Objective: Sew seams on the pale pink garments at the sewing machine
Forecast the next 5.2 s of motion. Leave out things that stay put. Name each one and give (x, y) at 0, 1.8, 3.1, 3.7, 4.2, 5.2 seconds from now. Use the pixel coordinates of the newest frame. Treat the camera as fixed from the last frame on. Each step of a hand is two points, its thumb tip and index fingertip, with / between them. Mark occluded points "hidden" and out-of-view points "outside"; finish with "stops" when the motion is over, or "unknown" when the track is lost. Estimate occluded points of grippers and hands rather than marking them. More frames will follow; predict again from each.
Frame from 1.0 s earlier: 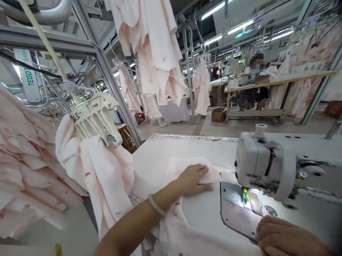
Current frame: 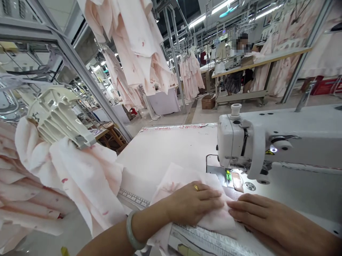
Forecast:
pale pink ruffled fabric panel: (176, 192) (184, 181) (181, 172) (179, 174) (177, 198) (184, 216)
left hand: (211, 210)/(222, 205) (220, 197)/(234, 197) (219, 181)/(231, 186) (213, 176)/(228, 182) (188, 148)/(193, 146) (212, 207)/(206, 207)
right hand: (246, 222)/(224, 211) (255, 196)/(235, 188) (244, 201)/(230, 190) (245, 202)/(234, 190) (248, 194)/(235, 184) (231, 252)/(229, 250)

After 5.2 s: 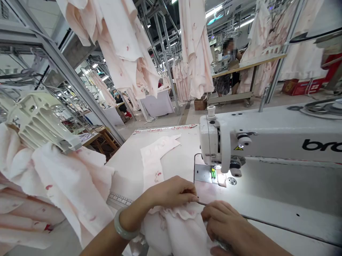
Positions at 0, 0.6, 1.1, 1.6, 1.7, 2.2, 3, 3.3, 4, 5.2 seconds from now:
pale pink ruffled fabric panel: (171, 213) (181, 212) (185, 211) (188, 210) (188, 212) (175, 197) (182, 204) (181, 200) (181, 194) (179, 185)
left hand: (197, 202)/(192, 203) (208, 212)/(199, 195) (220, 202)/(208, 194) (215, 184)/(212, 184) (213, 182)/(211, 183) (206, 201)/(216, 188) (204, 188)/(214, 185) (205, 188)/(214, 185) (210, 192)/(219, 192) (205, 182)/(214, 182)
right hand: (213, 243)/(210, 241) (235, 197)/(229, 196) (223, 195)/(214, 181) (223, 192)/(216, 182) (225, 192)/(217, 183) (224, 198)/(213, 190) (228, 196)/(215, 194) (226, 197)/(214, 196) (227, 194)/(219, 196) unknown

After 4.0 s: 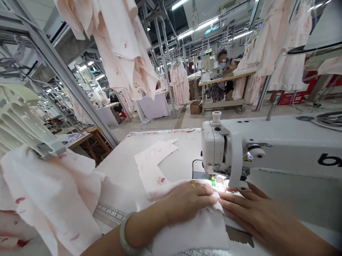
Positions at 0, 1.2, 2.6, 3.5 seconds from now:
pale pink ruffled fabric panel: (179, 206) (177, 194) (178, 189) (166, 188)
left hand: (211, 204)/(219, 204) (205, 192)/(214, 193) (201, 187)/(211, 185) (139, 179)/(136, 180)

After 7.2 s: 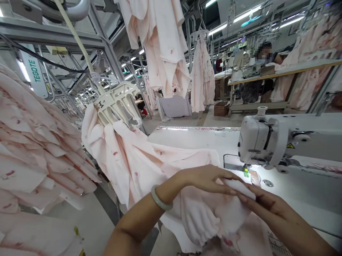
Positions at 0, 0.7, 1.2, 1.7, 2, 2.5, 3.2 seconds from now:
large pale pink printed garment: (179, 199) (190, 195) (186, 190) (180, 178) (177, 173) (172, 174) (173, 174)
left hand: (238, 196)/(243, 194) (222, 142)/(215, 146) (241, 173)/(230, 166) (245, 176)/(238, 175) (244, 183)/(238, 182) (243, 183)/(238, 180) (239, 180)/(237, 179)

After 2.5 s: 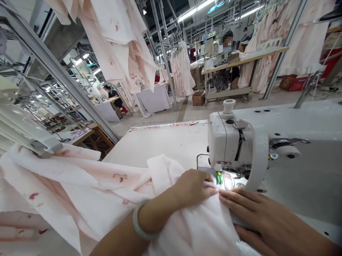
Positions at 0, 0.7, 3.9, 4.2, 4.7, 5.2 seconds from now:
large pale pink printed garment: (134, 199) (134, 200) (139, 192) (139, 196) stops
left hand: (217, 192)/(211, 189) (212, 187)/(210, 187) (216, 194)/(221, 193) (222, 227)/(222, 197) (213, 188)/(209, 183) (216, 204)/(221, 207)
right hand: (232, 224)/(219, 198) (232, 216)/(217, 196) (252, 229)/(234, 231) (252, 244)/(238, 244) (231, 204)/(218, 189) (236, 213)/(230, 215)

